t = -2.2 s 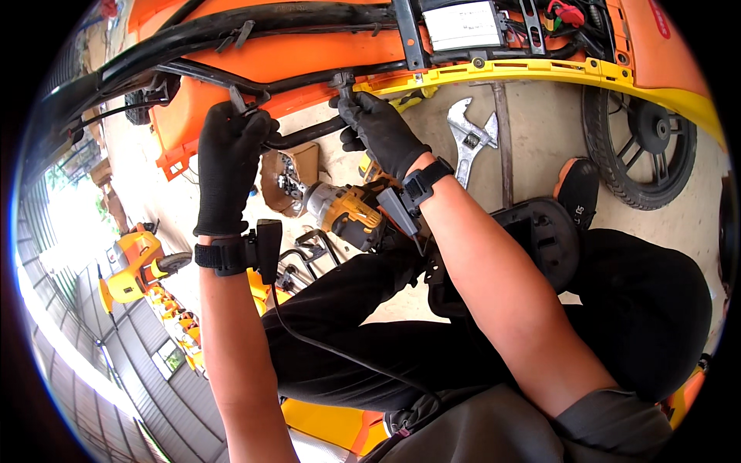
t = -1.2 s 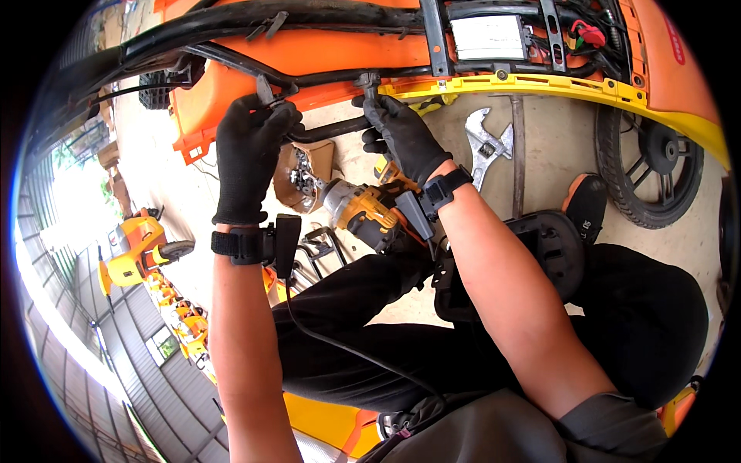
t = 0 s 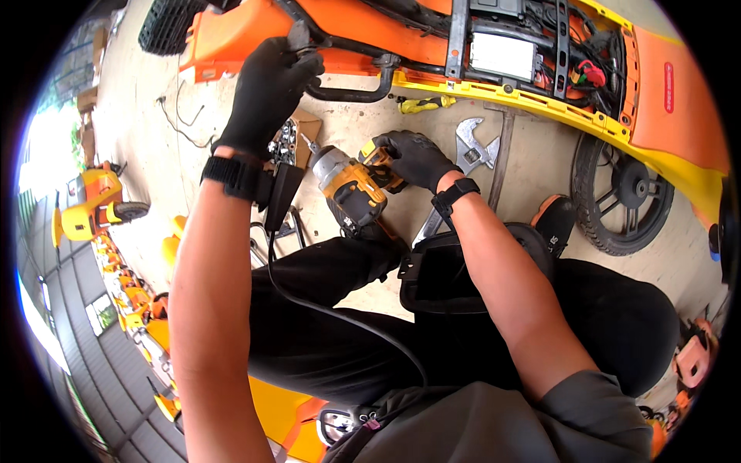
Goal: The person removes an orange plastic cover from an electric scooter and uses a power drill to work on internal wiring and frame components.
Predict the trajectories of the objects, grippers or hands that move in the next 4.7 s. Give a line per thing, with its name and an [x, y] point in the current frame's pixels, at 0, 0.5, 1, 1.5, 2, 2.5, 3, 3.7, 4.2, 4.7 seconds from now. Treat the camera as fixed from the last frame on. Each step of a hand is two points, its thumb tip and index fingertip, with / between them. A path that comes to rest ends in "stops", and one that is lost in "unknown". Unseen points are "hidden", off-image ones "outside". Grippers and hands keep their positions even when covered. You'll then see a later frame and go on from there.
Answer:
yellow and black DeWalt cordless impact driver: [352, 189] [346, 189] [354, 186] [417, 188] [408, 181] [382, 168] [381, 155] [356, 161] [337, 150] [329, 138]
left hand: [316, 58]/[310, 53] [321, 55]/[297, 49] [266, 110]/[279, 101] [367, 112]/[367, 106] [401, 98]/[404, 92] [353, 106]/[364, 100] [336, 115]/[348, 106] [335, 112]/[351, 103] [341, 111]/[353, 106] [335, 110]/[345, 104]
right hand: [394, 158]/[383, 143] [387, 182]/[375, 144] [388, 164]/[378, 157] [433, 200]/[433, 181] [453, 177]/[432, 173] [433, 162]/[414, 162] [427, 164]/[419, 156] [408, 173]/[400, 163] [386, 176]/[397, 140] [389, 165]/[390, 137]

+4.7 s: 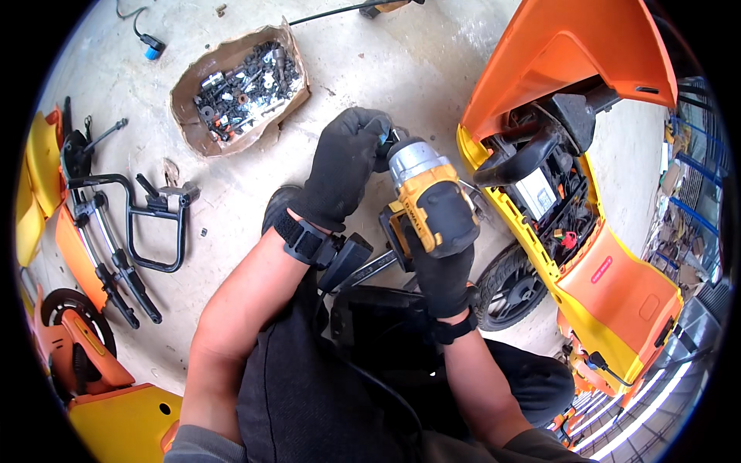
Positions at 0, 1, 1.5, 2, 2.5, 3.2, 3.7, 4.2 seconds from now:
yellow and black DeWalt cordless impact driver: [431, 199] [440, 180] [437, 190] [452, 189] [451, 190] [416, 224] [402, 236] [406, 241]
left hand: [383, 120]/[393, 120] [377, 96]/[394, 90] [374, 102]/[392, 98] [381, 109]/[399, 100] [380, 108]/[398, 100] [392, 123]/[408, 112] [366, 114]/[378, 117] [381, 118]/[394, 112]
right hand: [406, 231]/[425, 203] [408, 214]/[425, 184] [394, 223]/[410, 194] [411, 214]/[425, 190] [421, 219]/[439, 193] [385, 240]/[382, 204] [408, 220]/[372, 208] [410, 227]/[371, 218]

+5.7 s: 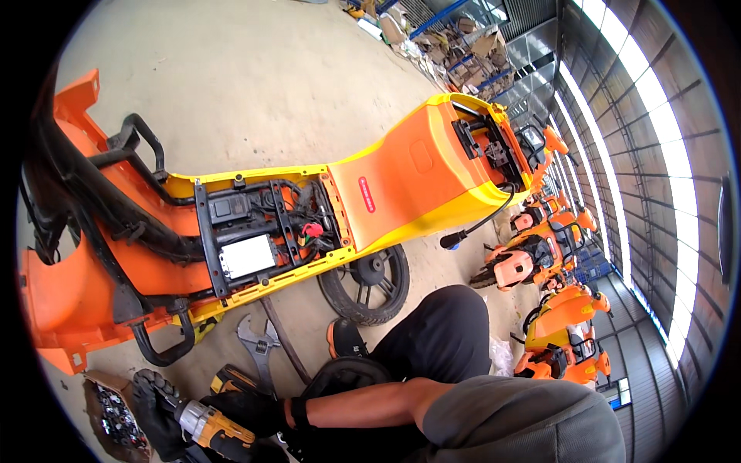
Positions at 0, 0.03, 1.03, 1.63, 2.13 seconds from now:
yellow and black DeWalt cordless impact driver: [217, 428] [216, 429] [222, 420] [279, 434] [351, 444]
left hand: [141, 380]/[151, 378] [142, 380]/[152, 378] [172, 385]/[171, 378] [193, 408]/[197, 398] [259, 408]/[272, 373]
right hand: [221, 432]/[205, 414] [221, 430]/[205, 414] [236, 422]/[212, 400] [307, 433]/[266, 406] [370, 446]/[338, 429]

